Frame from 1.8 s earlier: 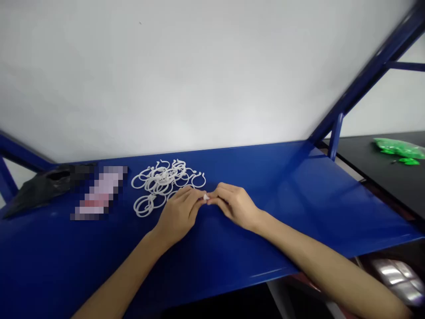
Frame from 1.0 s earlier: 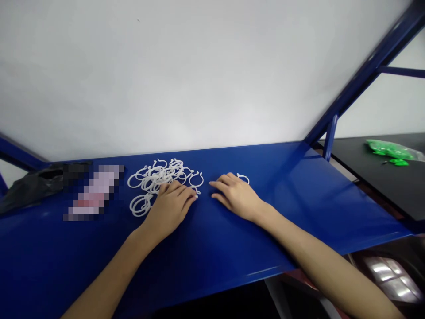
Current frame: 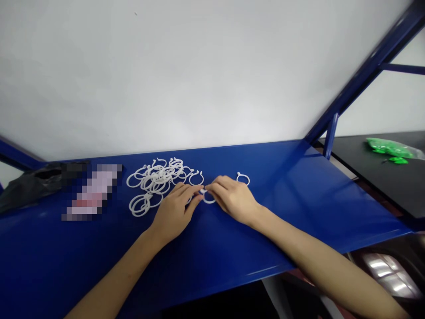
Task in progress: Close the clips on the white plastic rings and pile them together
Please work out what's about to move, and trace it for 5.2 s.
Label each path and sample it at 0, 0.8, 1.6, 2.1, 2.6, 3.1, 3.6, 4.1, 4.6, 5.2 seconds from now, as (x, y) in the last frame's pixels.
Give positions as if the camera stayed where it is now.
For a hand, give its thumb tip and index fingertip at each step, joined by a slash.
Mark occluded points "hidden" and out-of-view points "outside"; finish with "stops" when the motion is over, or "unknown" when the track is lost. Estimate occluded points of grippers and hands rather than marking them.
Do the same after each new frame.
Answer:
white plastic clip ring: (209, 196) (246, 173) stops
white plastic clip ring: (196, 179) (208, 188) (203, 193) (204, 195) (205, 200) (239, 172) (243, 174) stops
white plastic clip ring: hidden hidden hidden hidden hidden (184, 201) (201, 197) (203, 202) (220, 183) (227, 177)
left hand: (200, 195)/(204, 188) (199, 192)/(204, 195) (198, 191)/(198, 187) (200, 193)/(201, 192) (197, 197)/(199, 203) (183, 194)/(194, 189) (196, 191)/(196, 187) (199, 195)/(197, 199) (191, 187)/(192, 182) (194, 193)/(199, 191)
right hand: (211, 191)/(208, 191) (211, 192)/(209, 171) (208, 191)/(208, 191) (208, 191)/(205, 194) (208, 198)/(203, 200) (239, 165)/(240, 165) (208, 196)/(207, 188) (208, 200)/(203, 202) (221, 178)/(219, 178) (218, 182)/(214, 173)

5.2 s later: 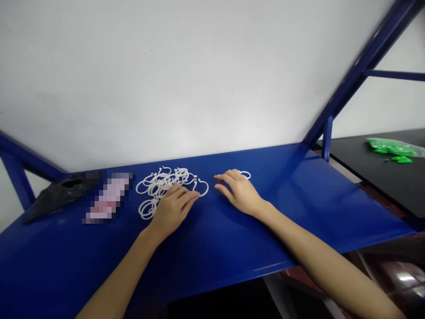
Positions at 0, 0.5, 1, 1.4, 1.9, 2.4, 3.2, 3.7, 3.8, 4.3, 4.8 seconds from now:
white plastic clip ring: (201, 188) (204, 197) (204, 197) (204, 198) (204, 198) (204, 200) (215, 193) (237, 175) stops
white plastic clip ring: hidden hidden hidden hidden hidden hidden hidden hidden hidden (193, 187) (204, 197)
left hand: (195, 197)/(200, 195) (200, 194)/(197, 193) (202, 194)/(200, 195) (202, 195)/(200, 195) (202, 195)/(200, 196) (202, 196)/(200, 198) (197, 194)/(198, 189) (193, 193)/(193, 182) (193, 193)/(192, 182) (193, 192)/(193, 194) (200, 196)/(202, 196)
right hand: (217, 186)/(214, 178) (212, 199)/(206, 194) (211, 199)/(205, 196) (212, 199)/(205, 197) (211, 199)/(205, 197) (211, 200)/(204, 199) (216, 188)/(213, 188) (238, 168)/(238, 170) (237, 169)/(236, 169) (215, 189)/(211, 184) (209, 198)/(206, 197)

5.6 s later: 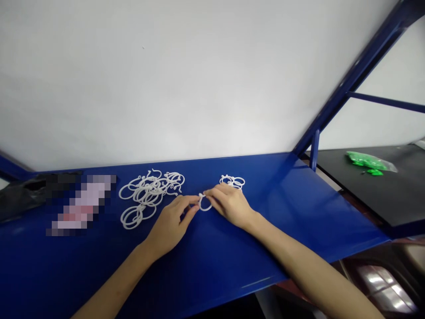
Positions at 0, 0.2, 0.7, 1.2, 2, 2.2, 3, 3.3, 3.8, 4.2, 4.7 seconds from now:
white plastic clip ring: (205, 202) (227, 181) (229, 181) (230, 181) hidden hidden hidden hidden hidden hidden hidden
white plastic clip ring: (173, 188) (177, 190) (188, 197) (197, 207) (219, 200) (219, 200) (219, 200) (219, 200) (219, 200) (219, 200) hidden
white plastic clip ring: hidden hidden hidden (174, 180) (174, 180) (174, 180) (179, 187) stops
left hand: (196, 205)/(199, 201) (182, 198)/(184, 188) (189, 204)/(192, 202) (195, 203)/(196, 198) (182, 197)/(182, 187) (183, 198)/(183, 190) (186, 201)/(187, 194) (183, 199)/(184, 190) (181, 200)/(183, 193) (183, 201)/(185, 196) (184, 202)/(185, 196)
right hand: (208, 196)/(205, 195) (230, 176)/(227, 174) (224, 180)/(219, 177) (203, 205)/(196, 202) (221, 185)/(219, 181) (226, 176)/(228, 175) (218, 183)/(216, 184) (223, 177)/(223, 178) (225, 178)/(224, 174) (211, 190)/(209, 186) (211, 191)/(208, 186)

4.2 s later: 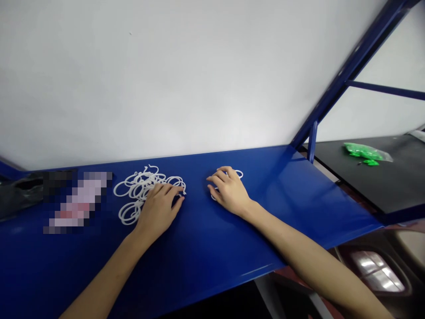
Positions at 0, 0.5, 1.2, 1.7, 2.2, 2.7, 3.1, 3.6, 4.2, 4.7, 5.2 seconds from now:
white plastic clip ring: (175, 183) (176, 184) (176, 184) (192, 191) (196, 196) (196, 204) (197, 205) (197, 206) (207, 197) (202, 198) (201, 194)
white plastic clip ring: hidden hidden hidden (194, 194) (198, 199) hidden hidden hidden (207, 201) (204, 203) (198, 195)
white plastic clip ring: hidden hidden hidden (190, 191) hidden hidden hidden hidden (205, 200) (201, 200) (197, 196)
left hand: (182, 196)/(184, 191) (182, 196)/(184, 191) (183, 196)/(184, 192) (193, 202)/(195, 203) (192, 197)/(192, 193) (190, 203)/(199, 195) (190, 203)/(199, 197) (192, 202)/(200, 197) (200, 206)/(199, 197) (201, 205)/(201, 197) (194, 200)/(192, 201)
right hand: (210, 185)/(207, 180) (209, 186)/(207, 181) (209, 187)/(205, 182) (198, 201)/(190, 191) (200, 199)/(196, 195) (202, 203)/(197, 207) (202, 203)/(198, 208) (204, 201)/(200, 208) (208, 188)/(205, 186) (204, 193)/(204, 192) (210, 188)/(205, 192)

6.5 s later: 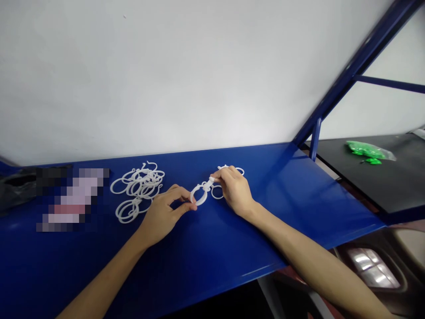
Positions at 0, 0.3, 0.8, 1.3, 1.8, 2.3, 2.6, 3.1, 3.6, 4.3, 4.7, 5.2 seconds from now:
white plastic clip ring: (204, 190) (205, 189) (226, 172) stops
white plastic clip ring: (199, 195) (200, 196) (186, 186) (190, 189) (190, 189) (190, 189) (190, 189) (190, 189) (187, 189) (196, 192) (198, 196) (199, 196)
white plastic clip ring: (197, 196) (198, 196) (183, 187) (180, 188) (179, 188) (180, 188) (181, 189) (181, 189) (182, 191) (191, 195) (188, 193) (189, 193)
left hand: (196, 201)/(192, 205) (196, 201)/(193, 206) (186, 195)/(182, 198) (179, 195)/(182, 191) (180, 195)/(183, 192) (180, 196)/(184, 193) (182, 197)/(184, 193) (183, 197)/(185, 194) (184, 197)/(184, 198) (192, 198)/(189, 189) (186, 198)/(185, 198) (186, 198)/(184, 198)
right hand: (217, 176)/(212, 180) (216, 175)/(212, 180) (228, 165)/(225, 166) (232, 167)/(226, 164) (231, 166)/(225, 163) (230, 167)/(224, 164) (228, 168)/(222, 165) (225, 170)/(220, 168) (221, 174)/(217, 170) (203, 191)/(201, 190) (203, 193)/(200, 192) (203, 194)/(200, 193)

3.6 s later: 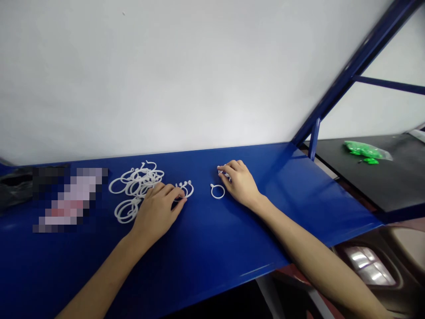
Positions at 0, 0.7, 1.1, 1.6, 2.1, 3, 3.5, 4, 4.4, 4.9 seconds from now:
white plastic clip ring: (187, 189) (196, 191) (198, 196) (199, 196) (199, 195) (199, 199) (198, 199) (197, 199) (194, 200) (195, 209)
white plastic clip ring: (182, 191) (191, 195) (188, 193) (189, 193) (188, 191) (177, 190) (175, 194) (168, 197) (158, 200) (145, 204)
left hand: (184, 197)/(184, 198) (192, 198)/(189, 188) (186, 198)/(185, 198) (186, 198)/(184, 198) (184, 197)/(182, 196) (178, 191)/(175, 193) (175, 190)/(173, 191) (181, 189)/(181, 189) (189, 195)/(190, 196) (191, 202)/(191, 210)
right hand: (221, 173)/(217, 169) (204, 191)/(201, 189) (203, 193)/(200, 192) (203, 193)/(200, 193) (204, 193)/(201, 194) (203, 193)/(201, 193) (203, 194)/(200, 194) (202, 195)/(200, 195) (200, 200)/(198, 201) (199, 207)/(198, 210)

